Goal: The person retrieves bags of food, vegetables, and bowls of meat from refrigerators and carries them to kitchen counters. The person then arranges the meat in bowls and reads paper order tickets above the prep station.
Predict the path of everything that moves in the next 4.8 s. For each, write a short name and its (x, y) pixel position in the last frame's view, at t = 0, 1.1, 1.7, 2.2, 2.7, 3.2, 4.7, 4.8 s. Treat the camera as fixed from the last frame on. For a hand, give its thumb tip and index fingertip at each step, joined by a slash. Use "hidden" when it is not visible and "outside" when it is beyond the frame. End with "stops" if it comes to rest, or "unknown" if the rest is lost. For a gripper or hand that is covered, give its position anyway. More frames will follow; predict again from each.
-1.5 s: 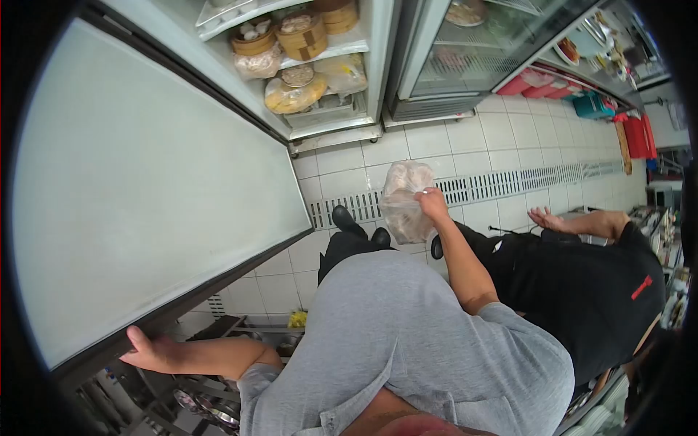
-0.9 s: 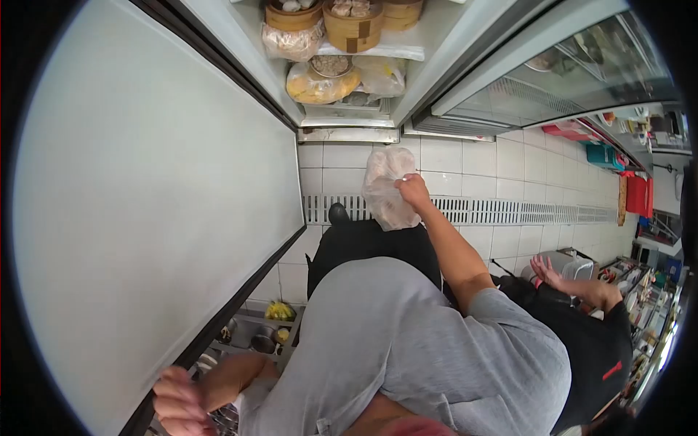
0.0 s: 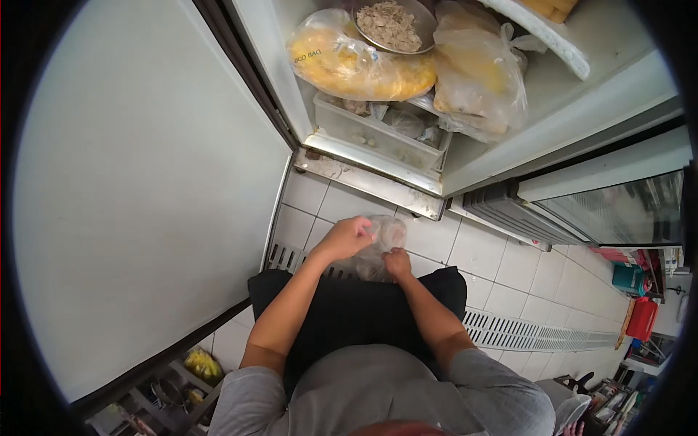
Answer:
clear bag of raw meat: (377, 245) (367, 236) stops
metal bowl of pale chopped meat: (393, 26) (388, 24) (335, 212) (313, 210) (300, 209) (299, 209) (317, 221) (318, 220)
large long bag of yellow food: (354, 65) (354, 65) (354, 65) (354, 65) (356, 65) (348, 128) (442, 305) (441, 303)
left hand: (374, 237)/(369, 225) (341, 229)/(334, 215) (295, 215)/(298, 226) (284, 218)/(283, 221) (268, 218)/(267, 224) (267, 216)/(264, 225) (308, 229)/(308, 227) (304, 230)/(305, 229)
right hand: (384, 254)/(388, 256) (394, 59)/(399, 54) (366, 242)/(361, 239) (343, 227)/(335, 207) (379, 42)/(378, 41) (368, 28)/(370, 40) (442, 273)/(449, 277) (441, 240)/(453, 232)

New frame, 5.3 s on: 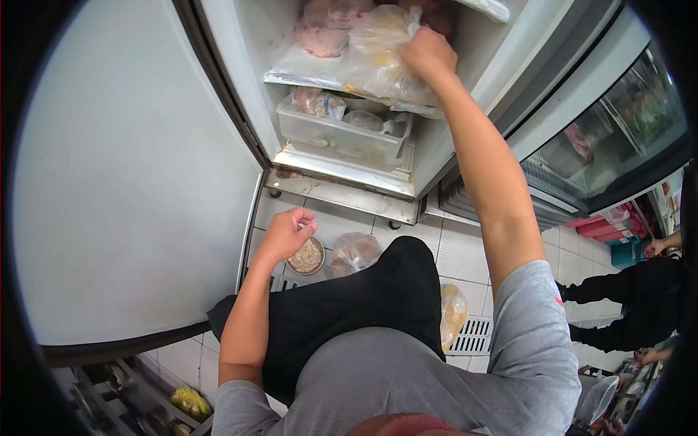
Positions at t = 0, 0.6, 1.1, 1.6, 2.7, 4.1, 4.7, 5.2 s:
small knotted bag of yellow food: (384, 46) (445, 159) (487, 271) (469, 279) stops
clear plastic food bin: (342, 128) (342, 128) (342, 128) (342, 128) (342, 150) (350, 145) stops
left hand: (316, 227)/(311, 218) (311, 222)/(306, 215) (305, 217)/(302, 211) (305, 209)/(294, 200) (295, 125)/(298, 126) (298, 139)/(288, 143) (304, 185)/(296, 177) (301, 203)/(289, 189)
right hand: (408, 45)/(420, 40) (540, 108)/(526, 91) (517, 267)/(514, 268) (450, 257)/(462, 249) (398, 146)/(407, 143) (383, 114)/(387, 114) (382, 121)/(380, 128) (350, 280)/(364, 270)

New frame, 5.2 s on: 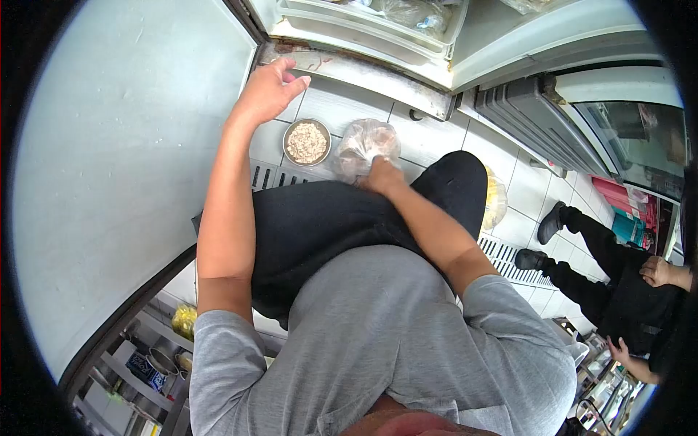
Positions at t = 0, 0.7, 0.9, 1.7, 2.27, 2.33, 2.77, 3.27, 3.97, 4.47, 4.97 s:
large long bag of yellow food: (481, 239) (481, 239) (481, 239) (481, 239) (481, 239) (481, 239) (481, 239) (481, 239) (465, 231) (503, 254) hidden
left hand: (306, 79)/(290, 63) (320, 92)/(306, 76) (325, 101)/(309, 82) (433, 39)/(459, 24) unknown
right hand: (361, 177)/(379, 166) (367, 167)/(367, 166) (374, 160)/(374, 161) unknown

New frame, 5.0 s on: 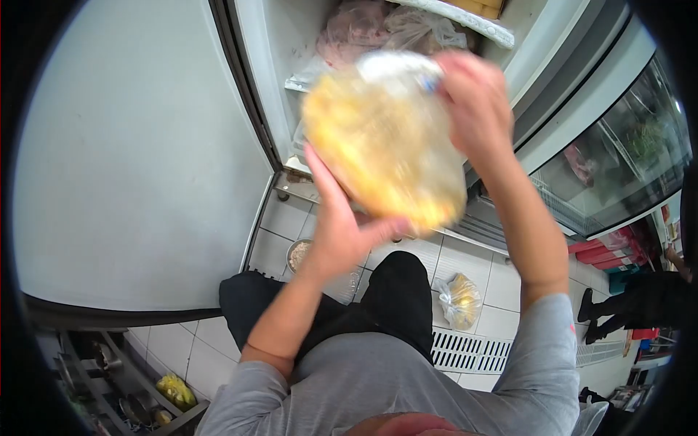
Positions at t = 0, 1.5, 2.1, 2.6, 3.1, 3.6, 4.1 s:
large long bag of yellow food: (382, 147) (338, 68) (337, 56) (337, 58) (332, 69) (327, 67) (329, 61)
left hand: (409, 222)/(317, 147) (321, 91)/(324, 99) (332, 85)/(338, 91) (322, 94)/(319, 100) (293, 89)/(299, 93) (303, 73)/(305, 84) (306, 71)/(311, 81)
right hand: (435, 88)/(432, 80) (353, 93)/(345, 82) (357, 82)/(346, 75) (342, 88)/(353, 71) (334, 47)/(341, 48) (334, 43)/(346, 42) (323, 71)/(343, 53)

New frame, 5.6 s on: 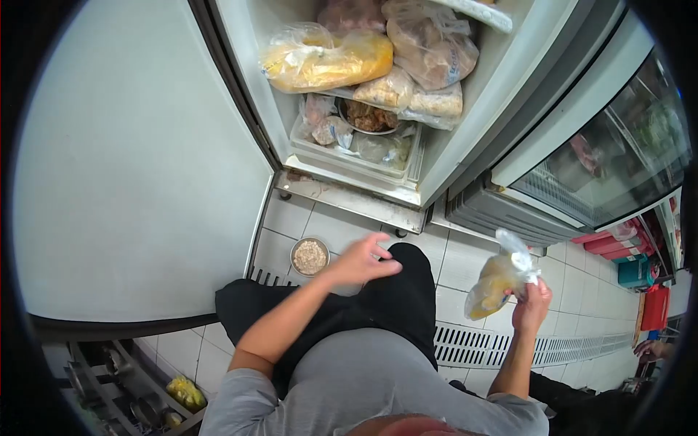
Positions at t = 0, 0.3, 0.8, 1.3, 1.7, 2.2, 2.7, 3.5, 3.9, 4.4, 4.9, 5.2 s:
metal bowl of pale chopped meat: (310, 256) (310, 256) (310, 256) (310, 256) (310, 256) (308, 256) (353, 70) (363, 32) (364, 31) (358, 30) stops
small knotted bag of yellow food: (498, 280) (438, 200) (306, 24) stops
left hand: (393, 266)/(386, 238) (401, 225)/(431, 216) (273, 30)/(254, 19) (282, 202)/(276, 188) (265, 214)/(258, 200) (263, 208)/(259, 197) (270, 193)/(264, 185) (279, 192)/(274, 185) (288, 192)/(283, 186) (283, 196)/(278, 189) stops
right hand: (529, 280)/(522, 272) (514, 222)/(499, 211) (356, 56)/(379, 30) (292, 104)/(296, 69) (325, 268)/(332, 279) (325, 255)/(328, 260) (395, 70)/(394, 86) (398, 32)/(401, 42) (396, 29)/(398, 36) (374, 48)/(392, 40) (368, 58)/(387, 40) (372, 56)/(393, 34)

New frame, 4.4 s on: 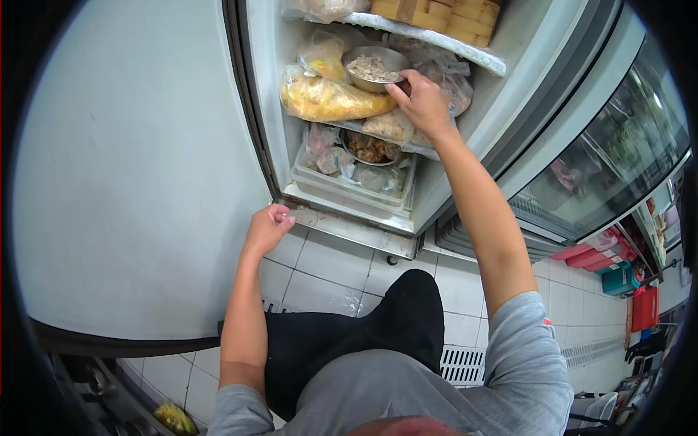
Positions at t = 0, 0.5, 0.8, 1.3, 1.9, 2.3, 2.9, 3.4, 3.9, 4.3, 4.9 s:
white refrigerator door: (136, 180) (136, 180) (136, 180) (136, 180) (136, 180) (136, 180) (136, 180) (136, 180) (68, 85) hidden hidden
clear plastic food bin: (354, 174) (354, 174) (354, 174) (354, 174) (352, 178) (352, 172) (372, 169) (372, 169) (372, 169) (372, 169) hidden
left hand: (292, 220)/(286, 213) (291, 219)/(284, 212) (291, 219)/(284, 212) (309, 223)/(300, 211) (316, 219)/(308, 209) (312, 219)/(304, 209) (321, 220)/(317, 210) (313, 233)/(314, 228) (103, 407)/(111, 408) (93, 406)/(104, 405) (452, 197)/(432, 196)
right hand: (390, 87)/(404, 80) (385, 95)/(400, 79) (389, 93)/(407, 75) (352, 256)/(356, 237) (368, 181)/(352, 196) (362, 179)/(350, 193) (334, 200)/(334, 214) (420, 273)/(423, 282) (482, 347)/(486, 357) (511, 364)/(519, 369) (556, 348)/(555, 358)

